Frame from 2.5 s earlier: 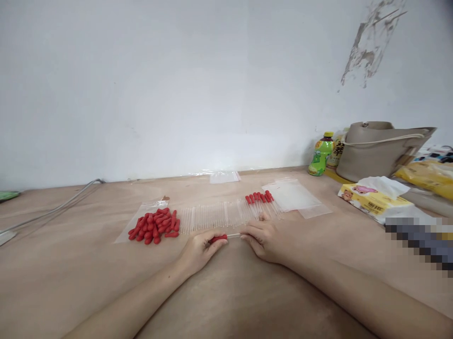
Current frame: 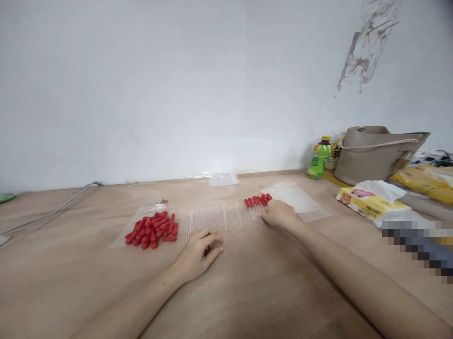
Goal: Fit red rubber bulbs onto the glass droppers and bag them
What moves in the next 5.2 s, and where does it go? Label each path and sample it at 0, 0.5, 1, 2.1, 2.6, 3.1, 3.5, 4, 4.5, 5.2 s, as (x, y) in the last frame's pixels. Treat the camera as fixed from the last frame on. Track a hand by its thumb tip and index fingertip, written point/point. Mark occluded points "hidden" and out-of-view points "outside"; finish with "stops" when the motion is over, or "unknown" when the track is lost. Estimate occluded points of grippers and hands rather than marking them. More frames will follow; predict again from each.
red rubber bulb: hidden hidden hidden (218, 236) (218, 237) (220, 243) (221, 246) (218, 243) (218, 246) (219, 248)
clear glass dropper tube: hidden (256, 199) (238, 221) (237, 231) (235, 235) (236, 240) (235, 240) (235, 240) (233, 245) (231, 246)
left hand: (220, 247)/(225, 244) (219, 247)/(225, 244) (177, 214)/(177, 213) (221, 239)/(222, 236) (220, 240)/(218, 236) (225, 246)/(227, 251) (225, 248)/(229, 253) (222, 245)/(227, 241) (224, 248)/(227, 246) (224, 251)/(229, 247)
right hand: (264, 210)/(268, 214) (259, 202)/(258, 204) (250, 226)/(245, 228) (245, 233)/(239, 230) (244, 237)/(237, 236) (242, 241)/(235, 241) (241, 240)/(235, 242) (242, 238)/(238, 240) (239, 243)/(240, 248) (235, 242)/(237, 253)

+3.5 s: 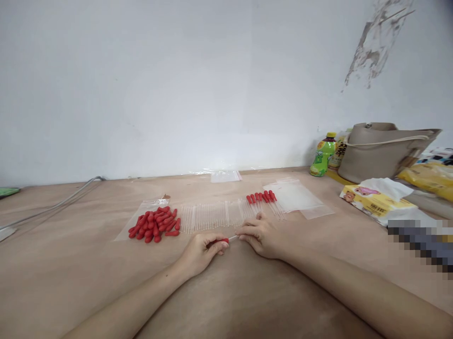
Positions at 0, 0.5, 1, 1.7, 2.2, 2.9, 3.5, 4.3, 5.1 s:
red rubber bulb: (223, 241) (220, 239) (220, 242) (221, 243) (257, 194) (267, 195) hidden hidden hidden
clear glass dropper tube: (236, 236) (237, 236) (235, 241) (232, 241) (267, 200) hidden hidden hidden hidden
left hand: (227, 244)/(230, 248) (224, 241)/(229, 237) (226, 244)/(229, 242) (226, 246)/(231, 242) (224, 244)/(229, 231) (224, 245)/(229, 240) (224, 244)/(230, 243) (224, 244)/(229, 245) (223, 241)/(224, 243)
right hand: (242, 236)/(237, 238) (244, 234)/(240, 236) (241, 239)/(242, 244) (236, 238)/(238, 249) (269, 199)/(273, 209) (274, 199)/(278, 202) (268, 201)/(269, 201) (266, 207)/(269, 213) (266, 200)/(268, 210)

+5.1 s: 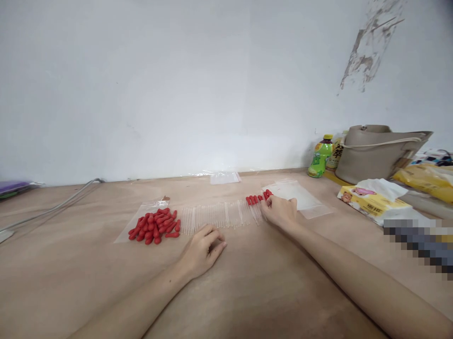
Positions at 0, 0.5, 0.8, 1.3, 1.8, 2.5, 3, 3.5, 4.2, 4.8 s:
red rubber bulb: (178, 226) (176, 225) (177, 224) (221, 241) (218, 232) (224, 245) (220, 239) (221, 243) (221, 244) (264, 192)
clear glass dropper tube: hidden (251, 208) (249, 211) (246, 218) (240, 232) (238, 241) (237, 236) (235, 241) (235, 243) (271, 200)
left hand: (223, 242)/(225, 243) (181, 226)/(175, 227) (182, 224)/(173, 230) (217, 243)/(220, 245) (221, 234)/(224, 235) (226, 247)/(230, 249) (224, 241)/(227, 236) (226, 245)/(228, 245) stops
right hand: (265, 201)/(267, 210) (259, 213)/(255, 212) (257, 218)/(254, 217) (255, 224)/(245, 218) (246, 237)/(240, 235) (243, 241)/(239, 245) (245, 237)/(240, 237) (243, 240)/(242, 245) (240, 244)/(244, 249) (269, 200)/(273, 207)

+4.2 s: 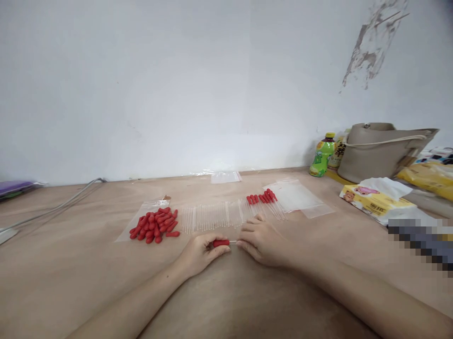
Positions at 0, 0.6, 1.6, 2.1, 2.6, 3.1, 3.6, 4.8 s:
red rubber bulb: (222, 243) (264, 192) hidden hidden hidden hidden hidden hidden
clear glass dropper tube: (235, 242) (272, 199) hidden hidden hidden hidden hidden hidden
red rubber bulb: (173, 234) (173, 234) (173, 234) (188, 234) (204, 234) (221, 233) (222, 234) (219, 239)
clear glass dropper tube: hidden hidden hidden (263, 197) (249, 210) (240, 227) (238, 234) (237, 237)
left hand: (228, 247)/(229, 241) (228, 247)/(229, 244) (231, 255)/(231, 247) (192, 230)/(191, 232) unknown
right hand: (240, 243)/(245, 248) (269, 199)/(274, 207) (265, 206)/(267, 210) (265, 198)/(267, 201) (256, 219)/(249, 217) (249, 233)/(242, 231) (247, 238)/(238, 235) (245, 237)/(242, 239)

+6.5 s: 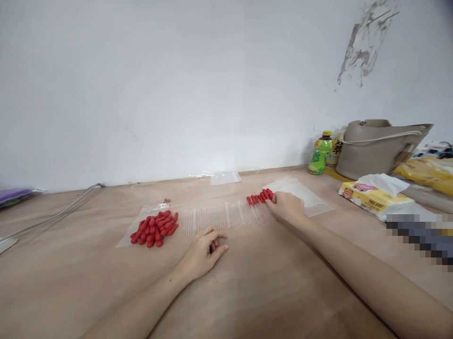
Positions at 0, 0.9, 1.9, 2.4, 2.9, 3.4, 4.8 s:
red rubber bulb: hidden hidden hidden hidden (174, 218) (221, 240) (222, 239)
clear glass dropper tube: hidden hidden (259, 192) (244, 218) (245, 220) (243, 226) (237, 236)
left hand: (226, 246)/(229, 240) (226, 245)/(229, 243) (224, 244)/(226, 244) (182, 220)/(178, 223) (178, 217)/(170, 224) (223, 243)/(224, 236) (225, 241)/(229, 237)
right hand: (269, 200)/(274, 205) (260, 207)/(262, 213) (261, 199)/(263, 201) (254, 222)/(248, 222) (254, 224)/(250, 225) (252, 228)/(244, 225) (244, 237)/(237, 234)

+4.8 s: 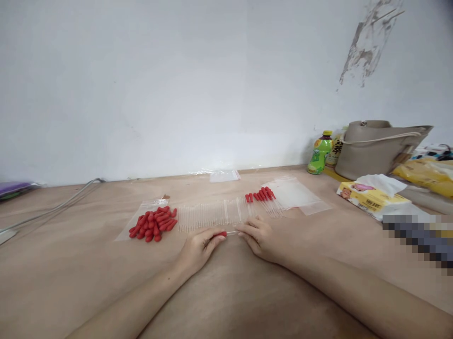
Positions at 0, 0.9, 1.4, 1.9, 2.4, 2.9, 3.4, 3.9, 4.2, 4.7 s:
red rubber bulb: (220, 234) (220, 234) (220, 237) (220, 238) (222, 235) (255, 189) hidden hidden hidden hidden
clear glass dropper tube: (235, 233) (235, 232) (235, 235) (234, 237) (236, 234) (263, 198) hidden hidden hidden hidden
right hand: (242, 233)/(235, 230) (241, 233)/(236, 233) (240, 236)/(236, 238) (237, 237)/(237, 241) (241, 234)/(240, 235) (263, 196)/(266, 204) (258, 200)/(265, 206) (258, 205)/(260, 209) stops

